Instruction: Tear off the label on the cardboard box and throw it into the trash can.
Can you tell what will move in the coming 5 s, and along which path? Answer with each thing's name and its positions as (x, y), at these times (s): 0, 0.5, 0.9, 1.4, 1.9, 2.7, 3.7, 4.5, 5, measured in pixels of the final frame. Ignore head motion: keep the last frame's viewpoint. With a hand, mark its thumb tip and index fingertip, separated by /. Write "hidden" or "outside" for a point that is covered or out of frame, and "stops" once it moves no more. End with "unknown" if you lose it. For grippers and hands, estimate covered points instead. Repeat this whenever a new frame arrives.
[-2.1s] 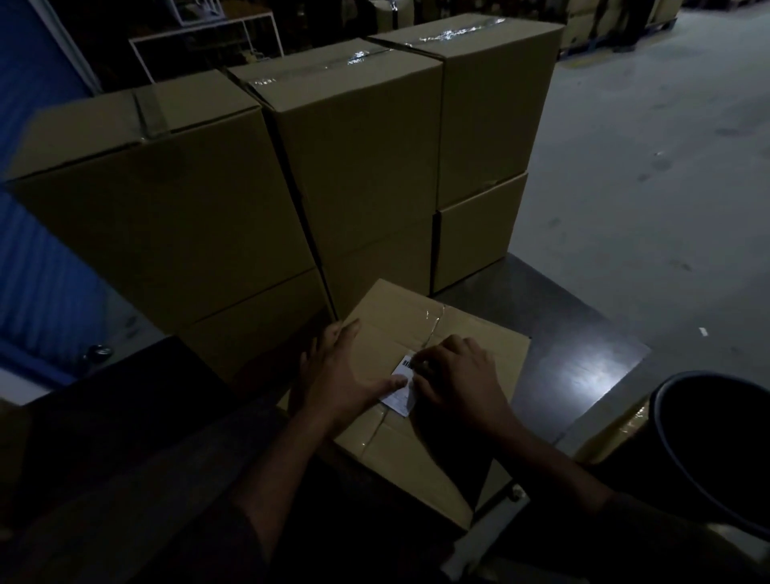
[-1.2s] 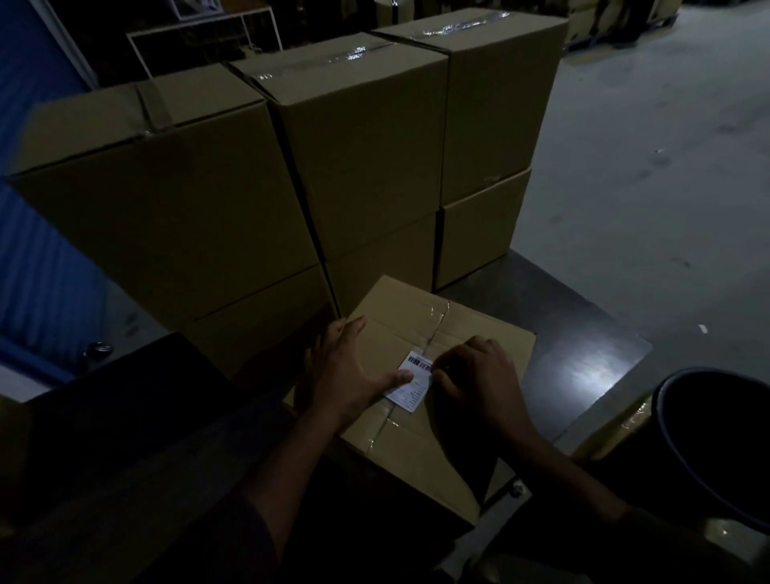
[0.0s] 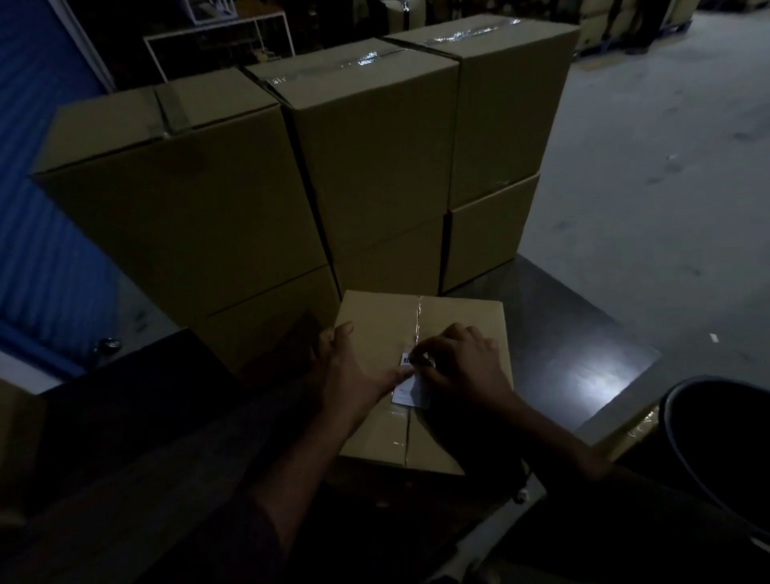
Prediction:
brown cardboard box: (419, 391) (418, 391) (417, 392) (418, 392) (416, 392) (416, 389) (443, 400) (441, 402) (435, 404)
white barcode label: (413, 382) (411, 382) (411, 383) (412, 384) (412, 382) (414, 379) (444, 379) (447, 377) (443, 371)
left hand: (413, 362)/(351, 318) (402, 359)/(350, 315) (403, 358)/(351, 315) (405, 360)/(351, 316) (404, 359)/(351, 316) (394, 352)/(345, 316) (436, 370)/(387, 323) (438, 371)/(391, 326) (435, 356)/(368, 301)
right hand: (417, 358)/(416, 347) (415, 355)/(411, 343) (415, 354)/(408, 341) (412, 352)/(406, 345) (418, 351)/(413, 346) (443, 405)/(443, 368) (452, 351)/(447, 343) (461, 346)/(459, 343) (464, 374)/(463, 359)

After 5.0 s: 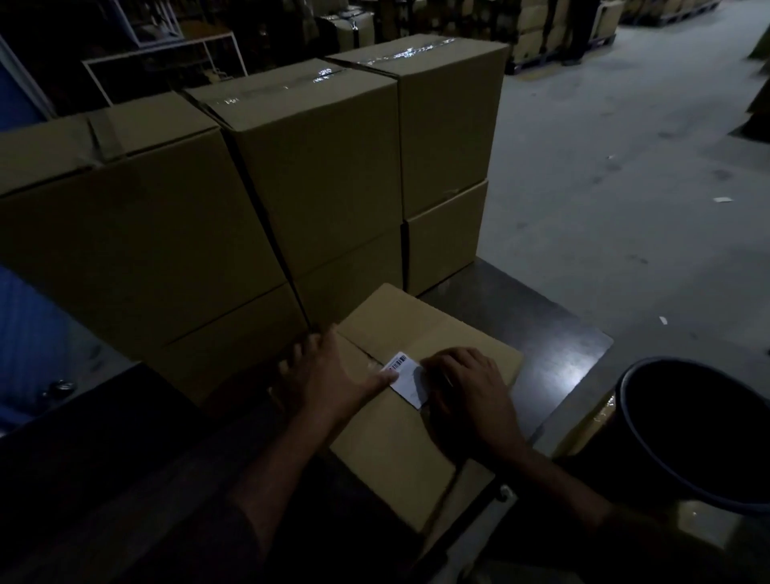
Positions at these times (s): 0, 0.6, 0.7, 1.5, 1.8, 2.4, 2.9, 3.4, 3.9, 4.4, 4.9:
brown cardboard box: (403, 412) (399, 409) (397, 408) (397, 409) (397, 408) (395, 417) (396, 417) (393, 417) (389, 416) (400, 430) (407, 416)
white barcode label: (408, 378) (407, 381) (406, 380) (409, 382) (410, 382) (403, 387) (402, 391) (402, 391) (403, 388) (404, 396) (405, 379)
left hand: (399, 365)/(330, 316) (398, 369)/(327, 326) (398, 369)/(328, 326) (399, 370)/(328, 330) (399, 370)/(329, 330) (386, 382)/(314, 349) (406, 376)/(335, 327) (406, 378)/(340, 334) (391, 360)/(342, 300) (390, 379)/(317, 354) (389, 363)/(327, 337)
right hand: (428, 379)/(427, 364) (408, 361)/(402, 353) (409, 360)/(401, 353) (421, 359)/(417, 358) (427, 364)/(426, 363) (435, 378)/(429, 352) (433, 384)/(428, 367) (432, 375)/(433, 365) (437, 388)/(443, 361) (426, 361)/(420, 340) (423, 365)/(426, 349)

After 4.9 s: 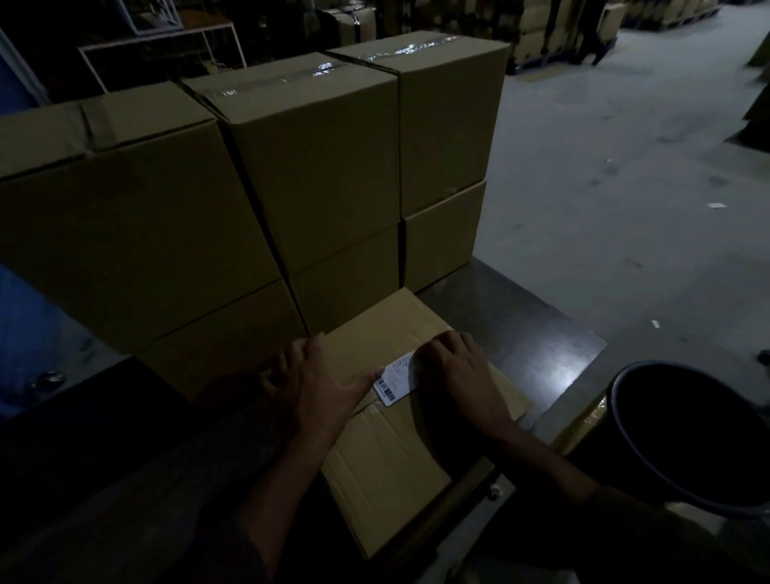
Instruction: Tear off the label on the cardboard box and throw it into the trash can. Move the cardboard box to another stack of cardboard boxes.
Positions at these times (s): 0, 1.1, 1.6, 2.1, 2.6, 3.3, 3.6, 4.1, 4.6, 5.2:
brown cardboard box: (399, 415) (404, 417) (403, 419) (402, 417) (403, 416) (412, 414) (407, 410) (396, 414) (340, 420) (340, 420)
white barcode label: (398, 378) (399, 381) (396, 382) (398, 382) (396, 384) (403, 381) (423, 362) (434, 384) (663, 401) (681, 439)
left hand: (383, 362)/(321, 334) (382, 364)/(326, 337) (372, 359)/(325, 335) (372, 358)/(325, 336) (373, 356)/(326, 333) (365, 355)/(328, 335) (366, 358)/(328, 336) (369, 363)/(333, 337) (649, 394)/(621, 352) (714, 433)/(684, 391)
right hand: (417, 365)/(420, 349) (405, 333)/(414, 335) (408, 345)/(413, 337) (403, 338)/(414, 337) (397, 355)/(401, 335) (424, 353)/(424, 365) (449, 343)/(442, 351) (463, 379)/(478, 356) (687, 418)/(699, 409) (696, 425)/(701, 441)

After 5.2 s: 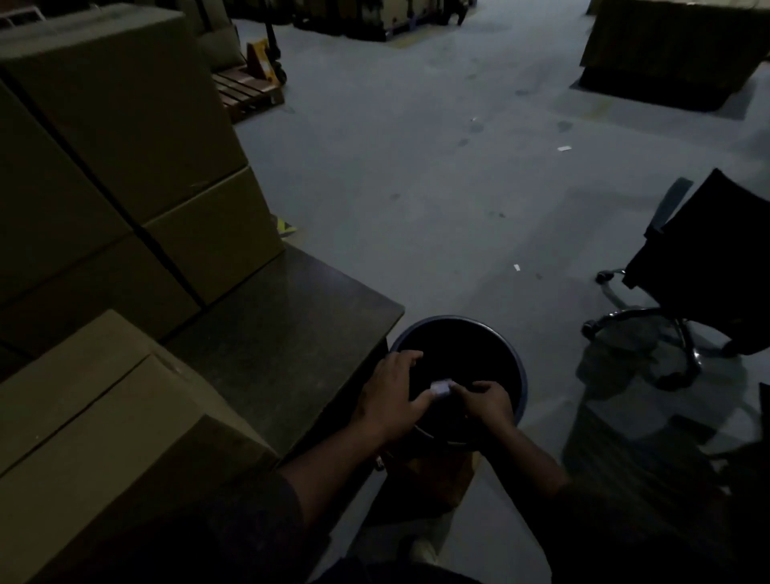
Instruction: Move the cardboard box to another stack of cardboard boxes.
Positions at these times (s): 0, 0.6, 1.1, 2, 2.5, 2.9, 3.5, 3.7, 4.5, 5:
brown cardboard box: (108, 464) (108, 464) (140, 440) (134, 442) outside outside outside outside outside outside
left hand: (435, 382)/(420, 347) (252, 343)/(228, 320) (37, 449)/(14, 433) outside outside unknown
right hand: (446, 373)/(463, 384) (262, 339)/(264, 343) (38, 458)/(49, 414) (108, 411)/(154, 387) outside outside outside outside outside outside

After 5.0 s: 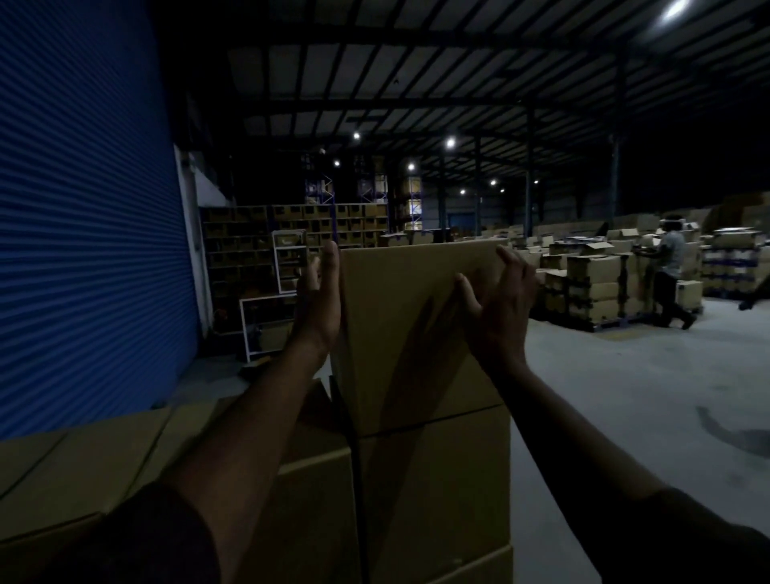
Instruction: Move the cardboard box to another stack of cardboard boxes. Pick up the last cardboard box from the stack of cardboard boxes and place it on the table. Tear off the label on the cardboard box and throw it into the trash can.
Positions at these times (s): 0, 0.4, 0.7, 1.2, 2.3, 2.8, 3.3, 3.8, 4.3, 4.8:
left hand: (328, 238)/(331, 243) (264, 354)/(248, 315) (14, 563)/(11, 502) unknown
right hand: (461, 272)/(502, 247) (306, 370)/(320, 342) (74, 528)/(90, 476) unknown

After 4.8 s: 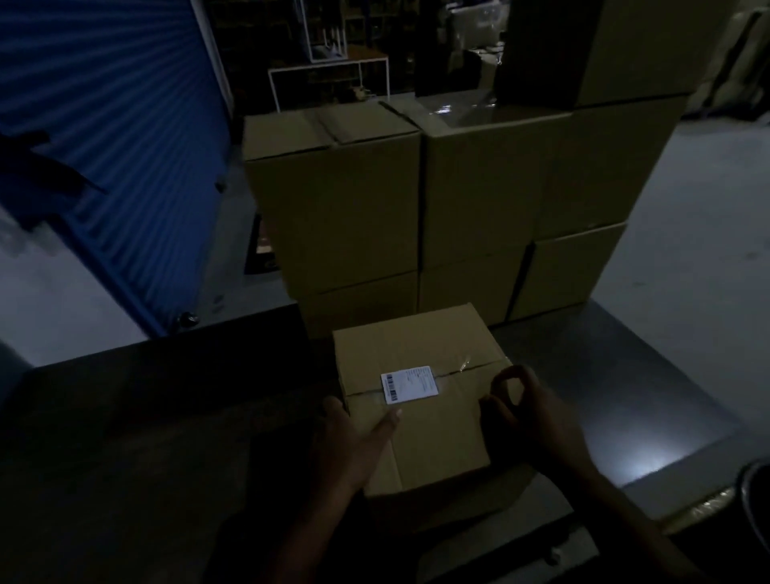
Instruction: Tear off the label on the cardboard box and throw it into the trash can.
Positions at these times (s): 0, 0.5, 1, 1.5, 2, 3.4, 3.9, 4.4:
brown cardboard box: (427, 415) (483, 419) (490, 419) (489, 419) (489, 418) (493, 417) (494, 413) (475, 412)
white barcode label: (409, 384) (472, 388) (469, 389) (467, 391) (468, 390) (474, 401) stops
left hand: (403, 403)/(354, 400) (471, 394)/(382, 367) (478, 386)/(408, 337) (481, 384)/(408, 336) (482, 385)/(411, 338) (483, 396)/(405, 334) (472, 380)/(401, 336) (488, 393)/(407, 337)
right hand: (488, 396)/(496, 377) (529, 404)/(537, 375) (489, 399)/(488, 372) (491, 381)/(489, 370) (497, 382)/(491, 376) (498, 385)/(496, 379) (508, 417)/(507, 402) (504, 384)/(500, 374)

